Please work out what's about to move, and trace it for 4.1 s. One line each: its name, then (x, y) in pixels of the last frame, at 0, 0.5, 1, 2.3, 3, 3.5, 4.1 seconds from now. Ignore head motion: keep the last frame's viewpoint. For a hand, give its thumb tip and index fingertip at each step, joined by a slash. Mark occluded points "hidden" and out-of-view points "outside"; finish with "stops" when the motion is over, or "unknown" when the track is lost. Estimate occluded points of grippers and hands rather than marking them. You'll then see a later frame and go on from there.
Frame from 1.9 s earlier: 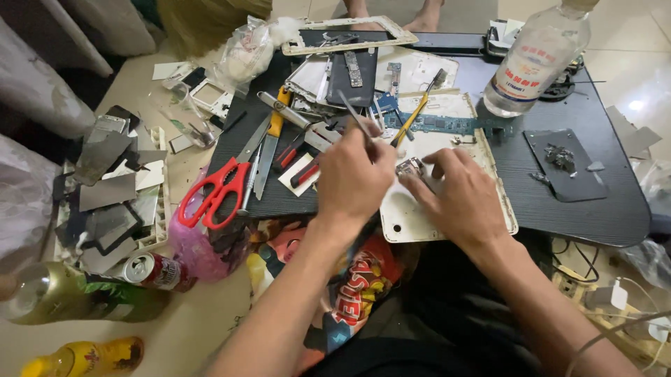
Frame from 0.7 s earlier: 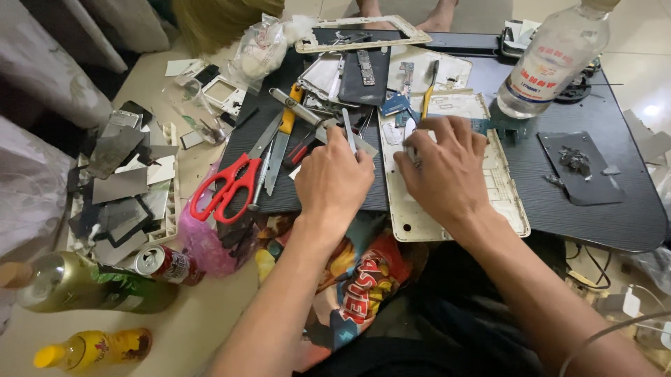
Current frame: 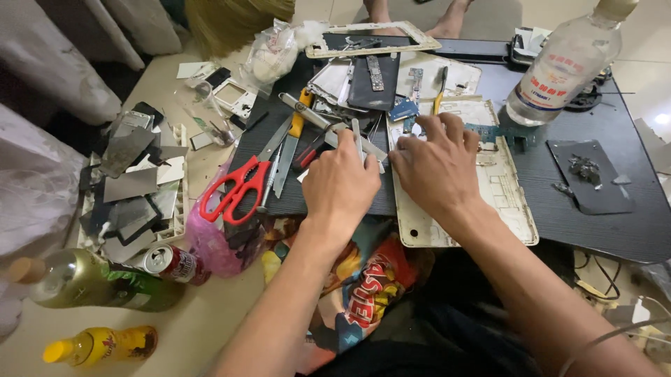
thin flat metal tweezers: (359, 143) (361, 144) (367, 145) (360, 162) stops
small phone circuit board: (418, 160) (416, 159) (418, 157) (440, 183) (453, 176) (443, 183) (443, 181)
left hand: (369, 161)/(352, 148) (371, 160)/(355, 146) (376, 163)/(360, 150) (420, 181)/(418, 175) (435, 172)/(428, 185) stops
right hand: (395, 152)/(401, 149) (412, 170)/(407, 147) (405, 169)/(409, 147) (435, 203)/(462, 189) (463, 174)/(463, 180) (454, 190)/(452, 190) (451, 192)/(447, 191)

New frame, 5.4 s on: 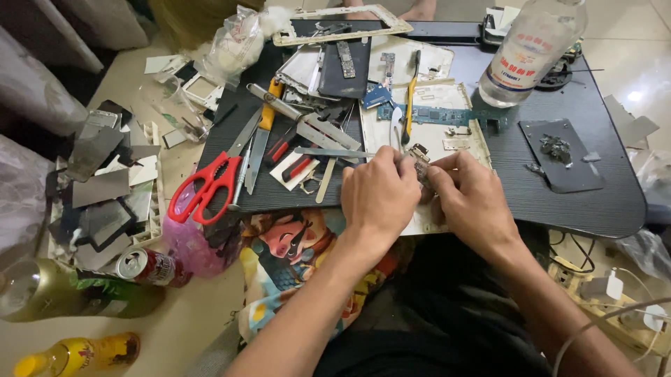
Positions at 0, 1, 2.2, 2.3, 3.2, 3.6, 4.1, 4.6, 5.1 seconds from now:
small phone circuit board: (420, 164) (432, 155) (426, 163) (425, 164) (425, 164) (423, 162) stops
metal knife with cylindrical handle: (301, 118) (301, 118) (301, 116) (302, 119) (312, 116) (305, 77) (335, 124) (370, 180) (368, 203)
left hand: (409, 160)/(401, 170) (357, 134)/(352, 134) (293, 118)/(284, 119) (292, 124)/(300, 110) (305, 129)/(306, 116) (299, 86)/(310, 74) (377, 162)/(382, 154) (388, 180)/(390, 186) (395, 195)/(390, 174)
right hand: (432, 175)/(427, 173) (446, 161)/(445, 160) (421, 175)/(438, 166) (420, 175)/(436, 166) (419, 173)/(433, 163) (421, 173)/(432, 163) (421, 177)/(427, 161) (422, 178)/(421, 160) (423, 179)/(421, 162)

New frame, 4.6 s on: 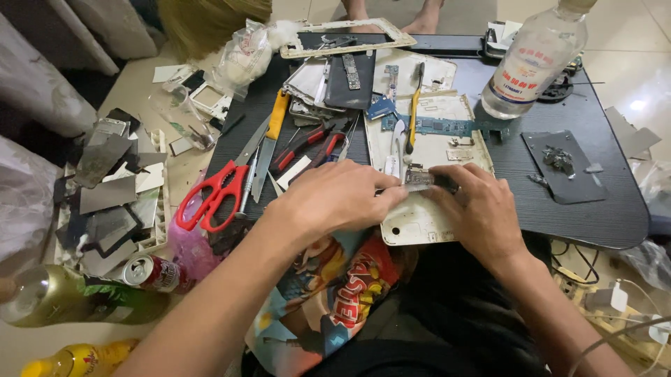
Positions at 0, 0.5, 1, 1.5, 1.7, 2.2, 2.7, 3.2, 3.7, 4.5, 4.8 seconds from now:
metal knife with cylindrical handle: (377, 192) (375, 214) (367, 235) (373, 226) (374, 230) (375, 232) (373, 229) (370, 225) (366, 221) stops
left hand: (395, 192)/(396, 197) (401, 206)/(396, 186) (413, 222)/(396, 190) (413, 210)/(401, 195) (412, 219)/(402, 193) (418, 222)/(400, 188) (418, 221)/(403, 182) (410, 218)/(399, 183) (407, 208)/(390, 186) (403, 214)/(395, 183) (406, 214)/(401, 177)
right hand: (427, 189)/(426, 171) (428, 191)/(426, 173) (438, 193)/(428, 169) (439, 191)/(430, 169) (438, 192)/(430, 169) (436, 189)/(428, 170) (437, 190)/(431, 169) stops

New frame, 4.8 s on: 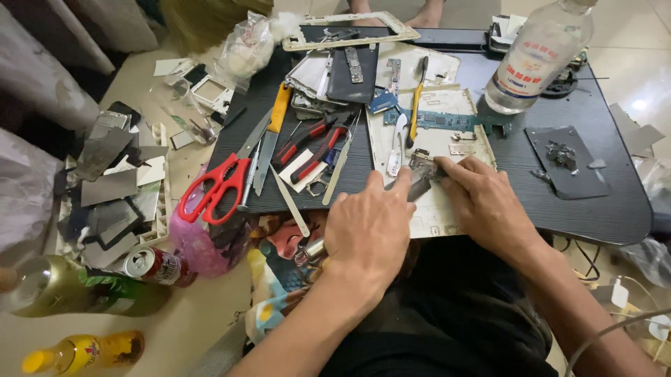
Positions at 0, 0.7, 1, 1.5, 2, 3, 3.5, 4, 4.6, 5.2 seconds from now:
small phone circuit board: (425, 164) (425, 165) (425, 166) (425, 166) (425, 165) (426, 163) (450, 172) (453, 172) (444, 167) (435, 174)
metal knife with cylindrical handle: (369, 213) (371, 211) (368, 212) (369, 212) (372, 210) (369, 212) (379, 216) (420, 143) (333, 144) (366, 144)
left hand: (410, 207)/(405, 169) (410, 203)/(400, 173) (407, 204)/(396, 179) (403, 205)/(393, 182) (411, 205)/(402, 171) (413, 196)/(396, 180) (408, 188)/(401, 211) (402, 172)/(430, 150) (382, 137)/(386, 126) (424, 149)/(415, 133)
right hand: (446, 183)/(434, 162) (447, 187)/(434, 165) (445, 184)/(436, 162) (443, 185)/(435, 161) (447, 186)/(434, 166) (442, 184)/(434, 157) (440, 181)/(453, 151) (478, 162)/(469, 128) (448, 185)/(480, 150) (451, 181)/(452, 182)

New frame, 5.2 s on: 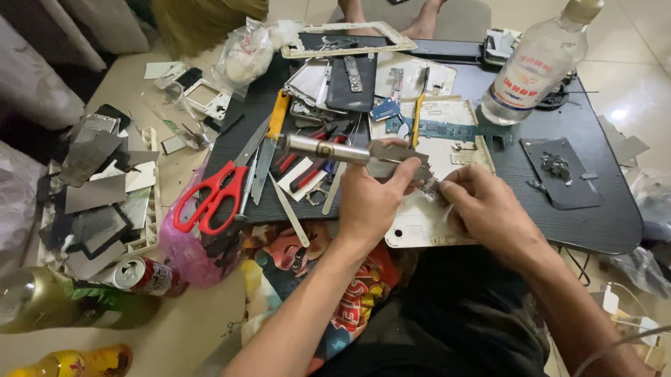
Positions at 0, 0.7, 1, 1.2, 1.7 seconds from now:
left hand: (419, 161)/(410, 145) (406, 157)/(406, 150) (403, 157)/(404, 151) (403, 158)/(405, 153) (406, 161)/(409, 170)

